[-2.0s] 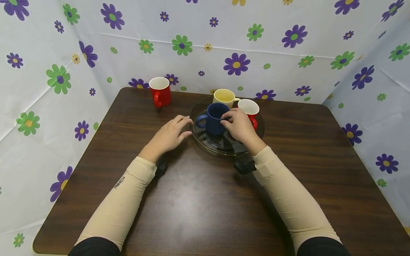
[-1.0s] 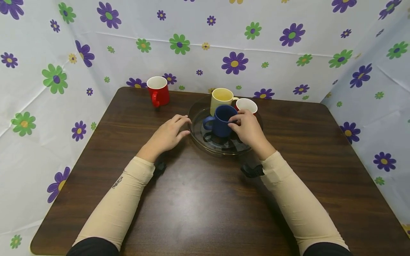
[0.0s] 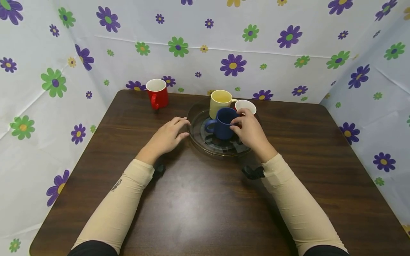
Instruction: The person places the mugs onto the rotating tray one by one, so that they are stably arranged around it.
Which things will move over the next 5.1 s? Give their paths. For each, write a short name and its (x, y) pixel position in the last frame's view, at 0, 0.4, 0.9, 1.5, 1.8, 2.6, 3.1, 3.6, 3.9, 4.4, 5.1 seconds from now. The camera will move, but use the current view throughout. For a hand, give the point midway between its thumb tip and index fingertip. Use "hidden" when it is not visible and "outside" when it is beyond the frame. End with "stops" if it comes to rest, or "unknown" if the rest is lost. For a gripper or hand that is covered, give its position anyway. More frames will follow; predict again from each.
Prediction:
left hand: (189, 130) (188, 130) (188, 130) (188, 129) (188, 130) (188, 130) (188, 130) (188, 130) (188, 130) (187, 130) (162, 111)
right hand: (231, 126) (231, 122) (225, 97) (210, 90) (214, 91) (180, 92) (192, 83) (264, 93) (262, 115) (258, 121) (258, 120)

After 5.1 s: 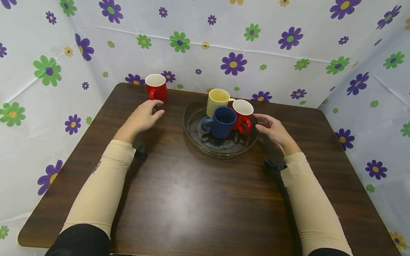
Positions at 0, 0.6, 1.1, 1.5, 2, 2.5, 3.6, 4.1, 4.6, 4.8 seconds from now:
red mug with white inside: (156, 88) (157, 89) (158, 89) (159, 90) (163, 95) (164, 95) (173, 99) (178, 100) (185, 105) (187, 106)
left hand: (160, 106) (150, 93) (158, 96) (156, 97) (154, 101) (154, 103) (157, 109) (160, 109) (166, 113) (168, 114)
right hand: (256, 121) (256, 120) (257, 121) (256, 120) (255, 117) (255, 113) (257, 124) (256, 121) (254, 119) (242, 120)

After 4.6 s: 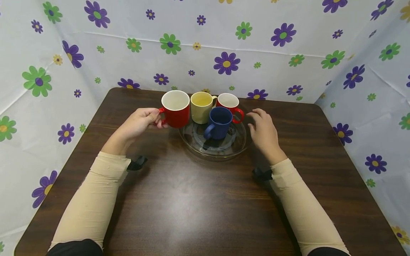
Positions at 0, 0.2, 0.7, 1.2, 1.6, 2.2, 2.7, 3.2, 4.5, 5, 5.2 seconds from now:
red mug with white inside: (176, 109) (178, 110) (180, 111) (178, 110) (179, 110) (183, 111) (188, 113) (196, 116) (203, 120) (203, 127) (204, 130)
left hand: (158, 118) (160, 119) (162, 120) (161, 119) (161, 119) (163, 119) (168, 120) (175, 120) (185, 119) (186, 123) (187, 124)
right hand: (249, 119) (236, 120) (228, 123) (232, 122) (235, 123) (256, 118) stops

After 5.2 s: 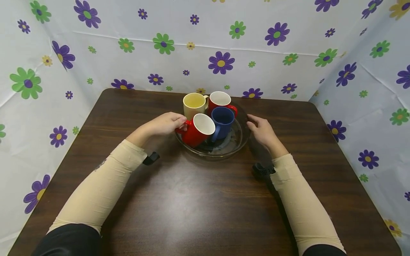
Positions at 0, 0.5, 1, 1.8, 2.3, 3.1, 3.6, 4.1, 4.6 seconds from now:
left hand: (182, 125) (183, 125) (182, 125) (181, 130) (183, 131) (183, 131) (184, 133) (188, 139) (189, 141)

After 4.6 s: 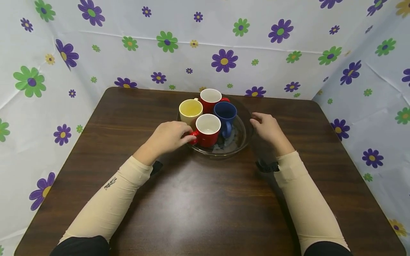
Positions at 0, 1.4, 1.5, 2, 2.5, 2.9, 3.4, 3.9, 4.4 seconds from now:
red mug with white inside: (208, 130) (210, 131) (211, 132) (216, 132) (218, 131) stops
left hand: (192, 139) (196, 143) (196, 144) (204, 149) (210, 149) (213, 148) (211, 147) (174, 106) unknown
right hand: (253, 116) (236, 122) (239, 122) (249, 124) (249, 121) stops

